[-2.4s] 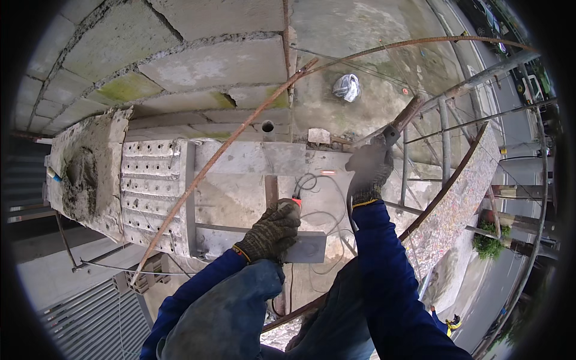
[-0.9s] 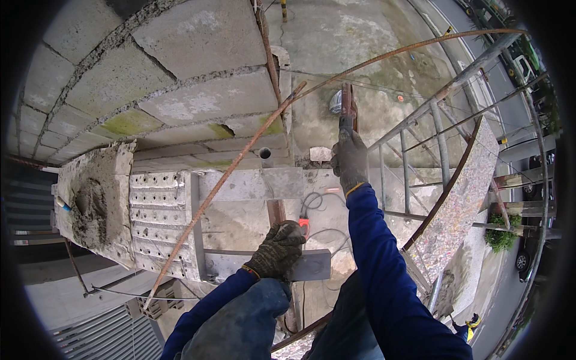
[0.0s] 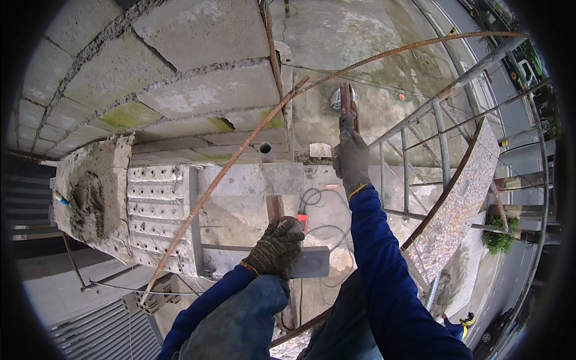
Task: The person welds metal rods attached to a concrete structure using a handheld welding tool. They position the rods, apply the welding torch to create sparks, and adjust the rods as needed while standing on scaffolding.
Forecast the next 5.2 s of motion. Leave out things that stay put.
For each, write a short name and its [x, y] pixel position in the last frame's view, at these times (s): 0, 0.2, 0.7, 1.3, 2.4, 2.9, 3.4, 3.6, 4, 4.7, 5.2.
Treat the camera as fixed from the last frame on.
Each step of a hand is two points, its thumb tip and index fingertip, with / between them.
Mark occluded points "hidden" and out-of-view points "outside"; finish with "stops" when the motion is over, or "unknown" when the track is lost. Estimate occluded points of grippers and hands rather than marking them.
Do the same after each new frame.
welding electrode holder: [347, 117] [349, 117] [406, 124] [457, 103] [477, 42] [343, 95] [332, 97] stops
left hand: [298, 256]/[303, 250] [299, 256]/[303, 250] [299, 254]/[303, 244] [299, 255]/[301, 248] [279, 166]/[267, 153] stops
right hand: [343, 132]/[342, 132] [343, 132]/[343, 133] [391, 141]/[388, 139] [408, 133]/[427, 116] [453, 106]/[459, 66] [347, 134]/[359, 110] [334, 133]/[345, 109] [332, 132]/[344, 108] [332, 132]/[342, 110] [331, 129]/[342, 106] [332, 131]/[340, 111]

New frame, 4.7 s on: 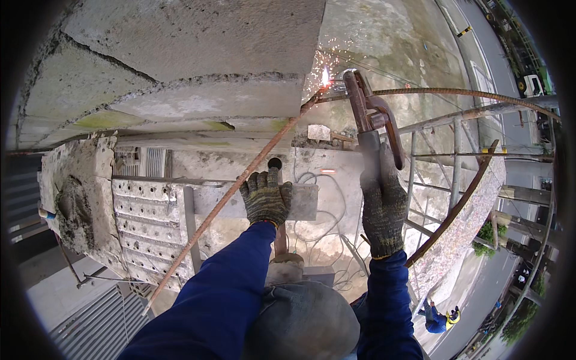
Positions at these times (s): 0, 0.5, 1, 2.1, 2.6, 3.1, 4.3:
right hand: [368, 175]/[386, 146] [367, 174]/[380, 149] [366, 174]/[381, 148] [365, 171]/[381, 145] [366, 172]/[382, 144] [366, 171]/[384, 143] [363, 161]/[377, 135]

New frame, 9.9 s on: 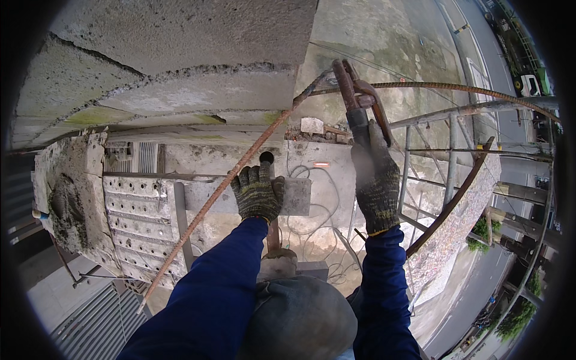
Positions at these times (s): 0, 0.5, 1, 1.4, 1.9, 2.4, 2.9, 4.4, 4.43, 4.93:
right hand: [358, 149]/[373, 124] [355, 149]/[368, 125] [355, 147]/[369, 124] [355, 145]/[367, 122] [354, 147]/[366, 124] [351, 146]/[363, 124] [350, 140]/[361, 116] [352, 145]/[363, 120] [350, 147]/[360, 122] [366, 149]/[374, 126]

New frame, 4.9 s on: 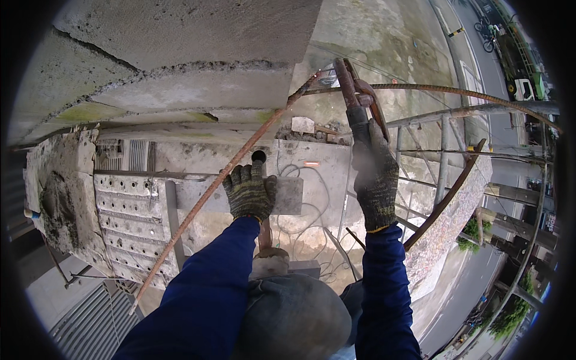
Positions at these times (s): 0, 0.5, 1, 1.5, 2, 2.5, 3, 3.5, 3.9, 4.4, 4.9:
welding electrode holder: [358, 105] [350, 107] [348, 108] [345, 108] [350, 101] [345, 100] [343, 98] [341, 94] [401, 79] [528, 91] [543, 128]
black welding cable: hidden hidden hidden hidden hidden hidden hidden hidden hidden [384, 211] [383, 236]
left hand: [274, 179]/[258, 162] [273, 179]/[258, 160] [273, 179]/[258, 162] [273, 180]/[257, 162] [275, 179]/[258, 161] [273, 179]/[258, 162] [274, 180]/[258, 162] [272, 180]/[256, 162] [270, 181]/[254, 162] [398, 269]/[399, 245] [278, 220]/[275, 216]
right hand: [360, 150]/[369, 126] [345, 150]/[359, 129] [345, 149]/[357, 127] [341, 147]/[354, 125] [356, 139]/[363, 116] [349, 136]/[358, 112] [347, 136]/[355, 114] [350, 132]/[351, 110] [401, 125]/[406, 106] [515, 98]/[496, 102] [525, 164]/[529, 145]

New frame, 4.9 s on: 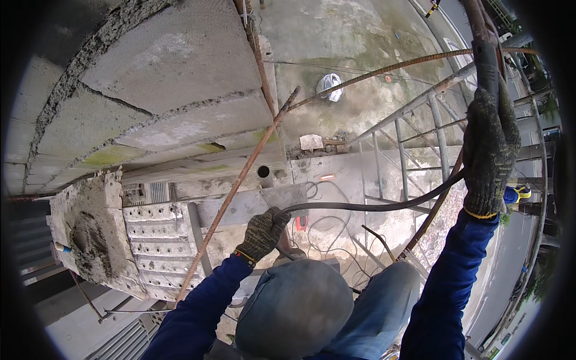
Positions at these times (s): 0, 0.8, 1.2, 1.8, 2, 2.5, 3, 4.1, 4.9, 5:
welding electrode holder: [486, 52] [322, 88] [323, 90] [321, 92] [320, 92] [321, 93] [318, 93] stops
black welding cable: [369, 208] [345, 204] [345, 203] [345, 203] [345, 202] stops
left hand: [287, 220]/[284, 218] [298, 193]/[296, 187] stops
right hand: [480, 95]/[483, 77] [337, 113]/[339, 93] [337, 115]/[337, 95] [335, 116]/[334, 97] [333, 117]/[332, 100] [335, 118]/[335, 98] [332, 117]/[331, 98] [333, 116]/[331, 100] [327, 115]/[325, 97] [329, 114]/[327, 96]

